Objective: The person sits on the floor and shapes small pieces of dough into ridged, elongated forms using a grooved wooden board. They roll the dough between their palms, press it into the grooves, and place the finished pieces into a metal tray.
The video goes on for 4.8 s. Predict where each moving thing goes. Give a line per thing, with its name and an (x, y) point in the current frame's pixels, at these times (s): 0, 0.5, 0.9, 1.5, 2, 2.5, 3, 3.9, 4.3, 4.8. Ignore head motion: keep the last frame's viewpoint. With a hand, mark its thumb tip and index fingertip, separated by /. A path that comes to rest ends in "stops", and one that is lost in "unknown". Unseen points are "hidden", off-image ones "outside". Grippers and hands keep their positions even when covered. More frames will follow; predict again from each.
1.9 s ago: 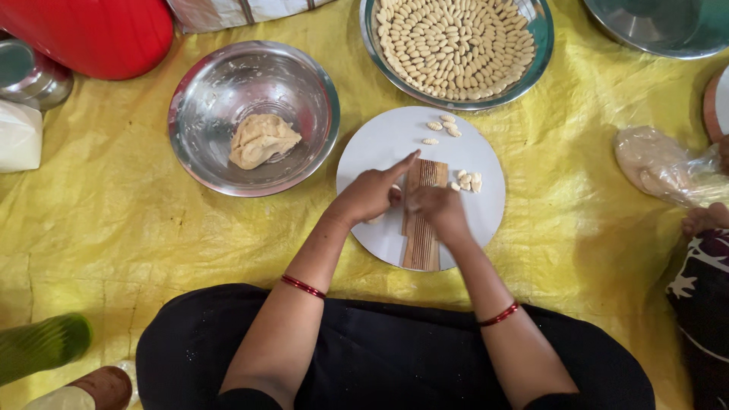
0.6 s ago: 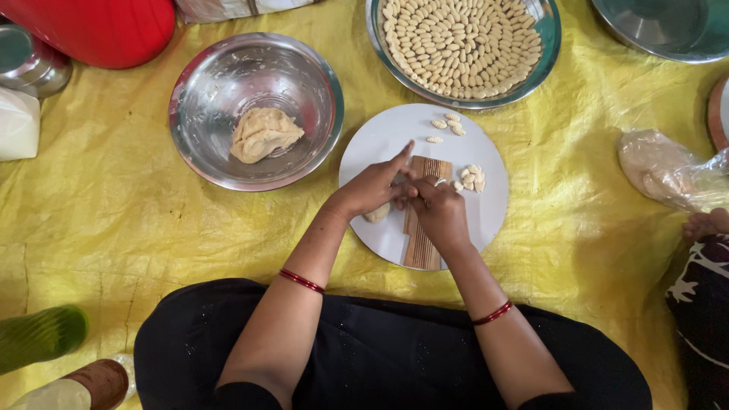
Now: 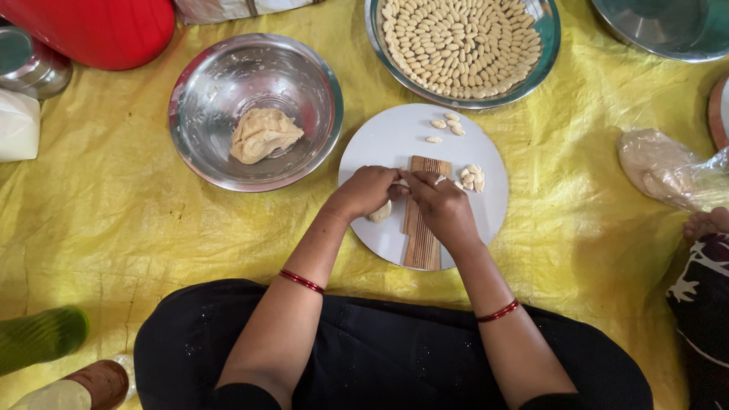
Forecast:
hand-sized tapered dough roll: (379, 212) (379, 212) (379, 212) (379, 212) (394, 193) (408, 175) (451, 172) (465, 210) stops
left hand: (408, 191)/(401, 183) (406, 190)/(396, 192) (406, 193)/(397, 197) (398, 167)/(395, 179) (400, 157)/(394, 163) (407, 145)/(427, 150) (441, 175)/(431, 139) (454, 255)/(449, 237) (454, 262)/(449, 242) (483, 233)/(472, 199)
right hand: (415, 192)/(406, 173) (412, 193)/(410, 177) (413, 195)/(411, 191) (494, 167)/(494, 178) (499, 154)/(490, 168) (395, 198)/(417, 158) (434, 176)/(444, 159) (540, 149)/(502, 183) (564, 144)/(522, 181) (543, 148)/(506, 182)

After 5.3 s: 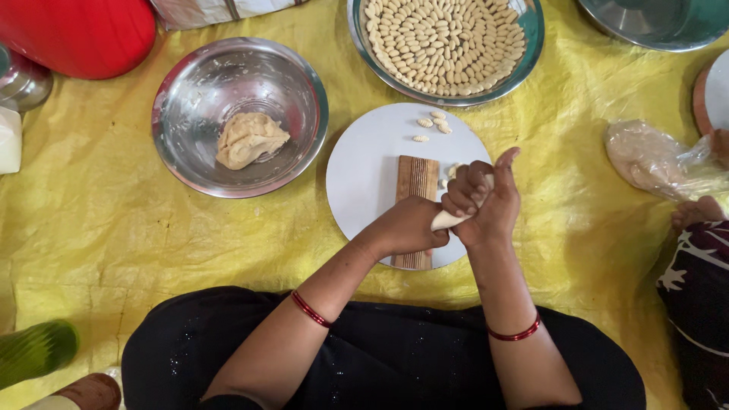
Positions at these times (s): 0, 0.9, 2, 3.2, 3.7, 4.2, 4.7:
hand-sized tapered dough roll: (449, 218) (400, 201) (364, 169) (398, 209) (382, 217) (381, 213) (391, 154)
left hand: (444, 238)/(440, 234) (350, 128)/(391, 94) (333, 134)/(349, 97) (409, 160)/(411, 133) (414, 205)/(405, 203) (401, 200)/(396, 203) (395, 153)/(400, 155)
right hand: (526, 150)/(492, 196) (402, 173)/(399, 130) (369, 184)/(369, 133) (405, 209)/(409, 189) (410, 205)/(408, 191) (413, 204)/(411, 197) (473, 193)/(473, 193)

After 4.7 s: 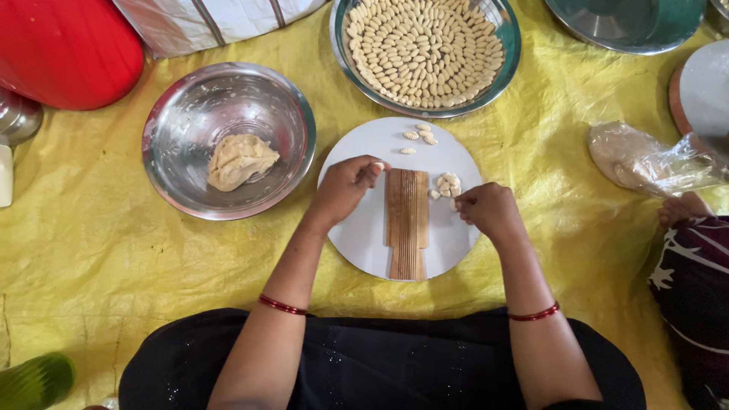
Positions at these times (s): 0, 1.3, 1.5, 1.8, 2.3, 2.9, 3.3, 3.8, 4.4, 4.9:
hand-sized tapered dough roll: (377, 169) (400, 206) (388, 181) (395, 184) (398, 194) (396, 190) (393, 201) (399, 199) (393, 206) (394, 209)
left hand: (380, 168)/(385, 169) (402, 204)/(399, 207) (389, 184)/(391, 184) (393, 185)/(393, 188) (401, 196)/(397, 197) (397, 190)/(397, 190) (397, 190)/(407, 170) (405, 199)/(406, 191) (403, 192)/(405, 170) (402, 207)/(399, 209)
right hand: (459, 203)/(460, 203) (420, 205)/(417, 212) (485, 184)/(470, 191) (461, 184)/(454, 182) (412, 202)/(416, 200) (475, 181)/(477, 173) (481, 184)/(474, 183) (413, 191)/(412, 180) (403, 204)/(403, 194) (402, 213)/(398, 196)

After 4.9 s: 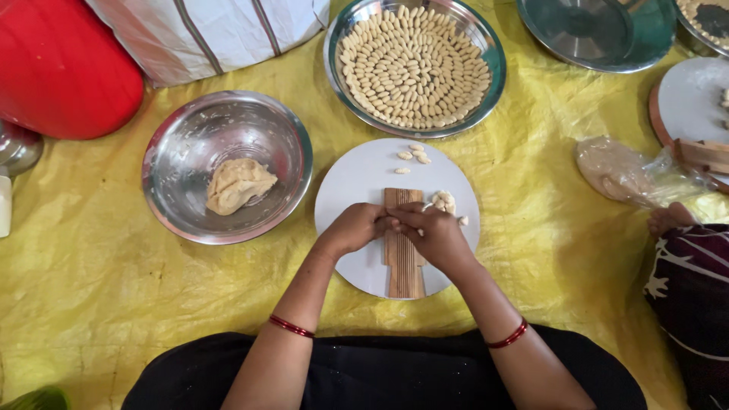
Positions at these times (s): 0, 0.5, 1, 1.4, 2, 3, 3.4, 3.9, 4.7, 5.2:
hand-sized tapered dough roll: (389, 226) (389, 229) (375, 213) (387, 223) hidden (377, 207) (376, 216) (386, 223) (379, 208) (356, 214)
small oval dough piece: hidden hidden hidden hidden hidden hidden hidden hidden (417, 224) (413, 204)
left hand: (397, 224)/(395, 226) (391, 225)/(381, 233) (378, 203)/(373, 217) (391, 214)/(386, 221) (397, 224)/(392, 208) (387, 210)/(389, 222) (389, 218)/(382, 174) (394, 228)/(388, 221) (369, 213)/(377, 215) (363, 181)/(356, 159)
right hand: (397, 230)/(393, 213) (398, 233)/(399, 230) (486, 195)/(477, 205) (454, 205)/(470, 211) (394, 226)/(388, 214) (476, 194)/(472, 195) (438, 200)/(440, 192) (394, 226)/(391, 216) (420, 215)/(419, 230) (418, 202)/(412, 204)

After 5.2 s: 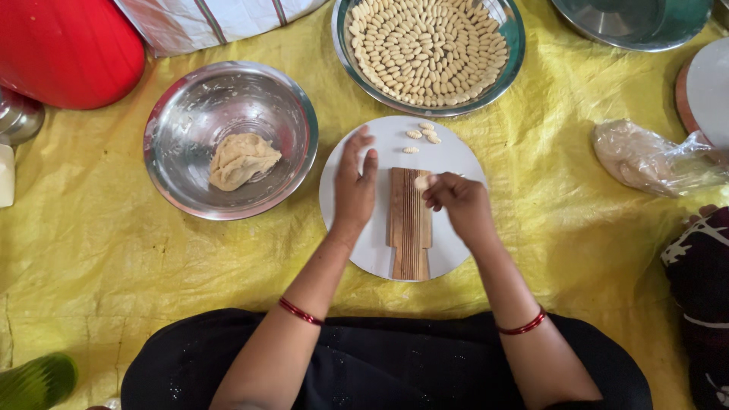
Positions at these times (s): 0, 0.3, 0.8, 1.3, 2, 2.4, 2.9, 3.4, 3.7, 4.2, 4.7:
hand-sized tapered dough roll: (362, 192) (348, 195) stops
small oval dough piece: (423, 182) hidden hidden hidden (392, 225) (390, 220) (429, 183) (421, 193) (416, 200) (415, 178) (422, 157)
left hand: (371, 156)/(364, 134) (421, 188)/(455, 174) (394, 189)/(414, 154) (385, 186)/(442, 170) (351, 158)/(426, 145) (350, 156)/(419, 149) (399, 176)/(403, 157) (413, 240)/(396, 177) (399, 214)/(393, 178) (394, 221)/(392, 179) (403, 242)/(387, 179)
right hand: (429, 181)/(421, 182) (412, 211)/(417, 180) (360, 252)/(370, 176) (332, 281)/(340, 196) (452, 177)/(454, 140) (416, 207)/(412, 188) (427, 192)/(428, 179) (415, 200)/(414, 191) (412, 203)/(411, 187) (412, 170)/(421, 144) (428, 164)/(434, 153)

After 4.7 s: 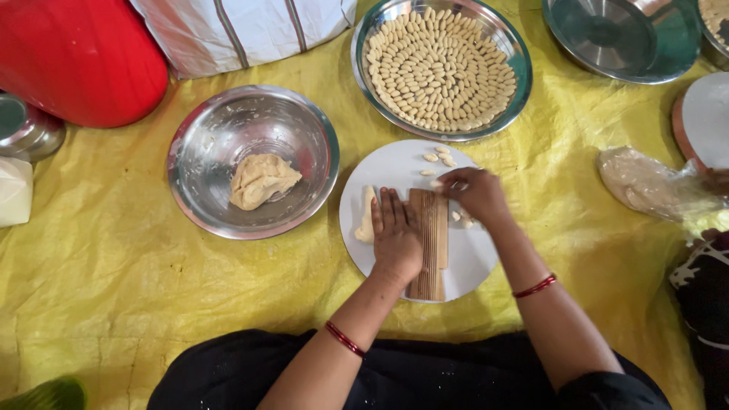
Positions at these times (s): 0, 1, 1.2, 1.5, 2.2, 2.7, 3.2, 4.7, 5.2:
round metal tray of shaped dough pieces: (441, 67) (441, 67) (441, 67) (441, 67) (438, 71) (433, 76) (430, 91) stops
left hand: (420, 265)/(404, 204) (412, 246)/(411, 203) (415, 246)/(410, 203) (412, 244)/(411, 202) (414, 240)/(410, 203) (415, 237)/(410, 202) (419, 237)/(415, 206) (427, 241)/(417, 204) (506, 286)/(504, 274)
right hand: (442, 190)/(447, 179) (461, 134)/(468, 132) (461, 133)/(465, 132) (484, 125)/(495, 121) (508, 121)/(525, 109) (497, 128)/(497, 115) (506, 122)/(512, 113) (493, 127)/(491, 127) (445, 182)/(456, 177)

